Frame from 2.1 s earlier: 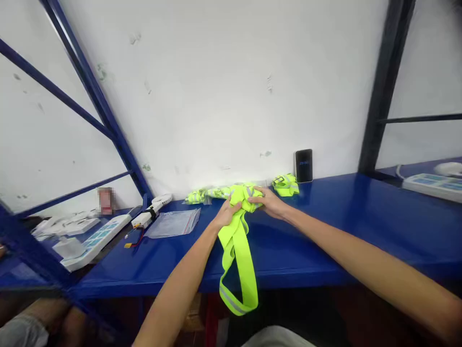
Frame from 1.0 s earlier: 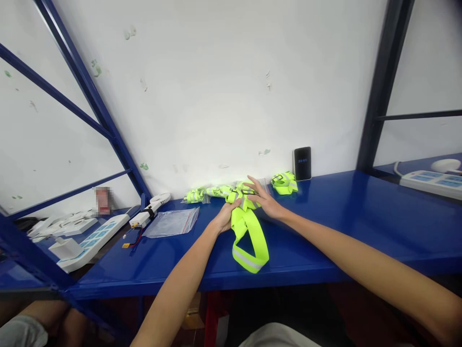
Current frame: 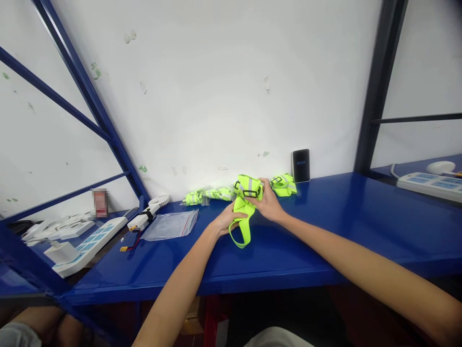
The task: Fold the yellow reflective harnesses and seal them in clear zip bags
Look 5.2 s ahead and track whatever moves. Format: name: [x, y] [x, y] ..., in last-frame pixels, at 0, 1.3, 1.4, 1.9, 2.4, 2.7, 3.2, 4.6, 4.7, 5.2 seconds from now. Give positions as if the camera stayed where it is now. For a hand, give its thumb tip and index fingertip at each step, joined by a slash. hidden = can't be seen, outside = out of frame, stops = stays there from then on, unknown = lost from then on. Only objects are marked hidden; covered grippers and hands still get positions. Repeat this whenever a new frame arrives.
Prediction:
yellow reflective harness: [246, 198] [241, 206] [241, 204] [248, 188] [242, 197] [242, 196] [240, 196] [240, 209] [241, 207] [246, 196]
clear zip bag: [170, 226] [170, 226] [170, 226] [170, 226] [170, 226] [170, 226] [170, 226] [180, 222] [179, 220] [182, 200]
left hand: [250, 216]/[248, 203] [238, 211]/[240, 196] [238, 211]/[236, 192] [248, 203]/[246, 209] [246, 202]/[243, 211] [247, 202]/[243, 208] [239, 201]/[244, 206] [192, 228]/[194, 221] [193, 227]/[194, 221] [188, 198]/[190, 194]
right hand: [247, 197]/[255, 182] [244, 206]/[240, 193] [244, 206]/[243, 192] [249, 192]/[253, 175] [253, 200]/[241, 192] [255, 200]/[242, 194] [247, 206]/[237, 197] [243, 208]/[237, 199] [244, 206]/[239, 198] [249, 192]/[249, 191]

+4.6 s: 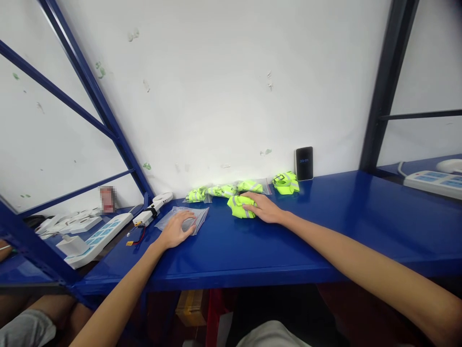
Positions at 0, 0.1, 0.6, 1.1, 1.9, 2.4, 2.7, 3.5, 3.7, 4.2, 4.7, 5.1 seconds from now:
yellow reflective harness: [241, 206] [242, 205] [247, 194] [244, 198] [246, 198] [241, 201] [235, 204] [227, 217] stops
clear zip bag: [182, 219] [181, 217] [184, 198] [220, 191] [222, 199] [226, 202] [227, 206] [235, 215] stops
left hand: [194, 225]/[196, 218] [195, 223]/[196, 218] [190, 196]/[192, 191] [228, 194]/[231, 189] [246, 214]/[237, 187] [248, 214]/[241, 190] [246, 211]/[243, 191] [248, 192]/[243, 204] [246, 192]/[243, 201] [243, 192]/[241, 197] [241, 190]/[239, 192] [242, 189]/[241, 191]
right hand: [244, 206]/[239, 197] [245, 204]/[240, 196] [251, 190]/[250, 189] [248, 194]/[249, 193] [246, 196]/[247, 189] [245, 202]/[246, 193] [246, 200]/[246, 199] [244, 202]/[244, 206] [245, 203]/[246, 202] [246, 203]/[250, 206] [243, 208]/[252, 209] [244, 207]/[249, 211]

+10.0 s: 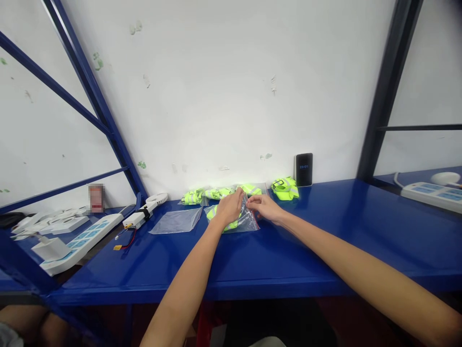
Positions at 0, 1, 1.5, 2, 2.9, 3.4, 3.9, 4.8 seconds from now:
yellow reflective harness: [227, 222] [226, 220] [222, 214] [225, 213] [226, 186] [226, 185] [223, 183] [223, 183]
clear zip bag: [235, 218] [233, 215] [227, 207] [228, 206] [228, 186] [229, 185] [224, 182] [224, 182]
yellow reflective harness: [285, 188] [285, 188] [285, 188] [285, 188] [285, 188] [278, 206] [247, 229] [250, 219]
left hand: [244, 195]/[243, 197] [240, 192]/[241, 194] [229, 184]/[230, 185] [225, 183]/[227, 184] [229, 198]/[230, 187] [230, 195]/[229, 183] [240, 218]/[243, 212] [238, 204]/[239, 204]
right hand: [245, 205]/[247, 207] [243, 201]/[246, 208] [244, 205]/[249, 213] [243, 209]/[249, 216] [266, 178]/[265, 173] [271, 207]/[268, 198] [258, 226]/[239, 214] [263, 192]/[263, 190]

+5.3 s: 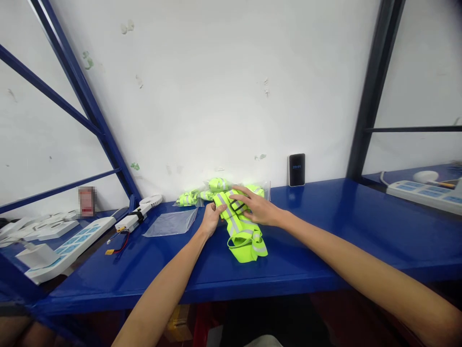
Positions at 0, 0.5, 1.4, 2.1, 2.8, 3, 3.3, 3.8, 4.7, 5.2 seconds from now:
yellow reflective harness: [242, 225] [233, 230] [230, 249] [247, 257] [247, 259] [245, 260] [243, 259] [242, 261] [240, 263] [244, 264]
left hand: [227, 204]/[228, 207] [214, 194]/[229, 195] [231, 201]/[227, 190] [224, 195]/[234, 192] [230, 196]/[230, 195] [233, 199]/[231, 196] [231, 198]/[232, 195] [236, 203]/[233, 197] [231, 202]/[231, 198] [224, 193]/[236, 195]
right hand: [247, 209]/[229, 197] [244, 214]/[238, 200] [249, 188]/[243, 205] [244, 191]/[248, 204] [240, 199]/[234, 195] [240, 197]/[237, 196] [240, 200]/[239, 201] [242, 203]/[239, 187] [239, 197]/[242, 181] [240, 200]/[241, 194]

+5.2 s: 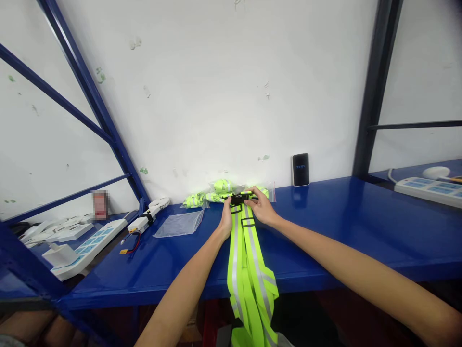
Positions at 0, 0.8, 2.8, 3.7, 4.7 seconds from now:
yellow reflective harness: [250, 263] [253, 263] [248, 243] [243, 229] [238, 221]
left hand: [229, 195]/[240, 197] [239, 202]/[237, 197] [242, 207]/[238, 193] [238, 198]/[236, 193] [238, 206]/[230, 189]

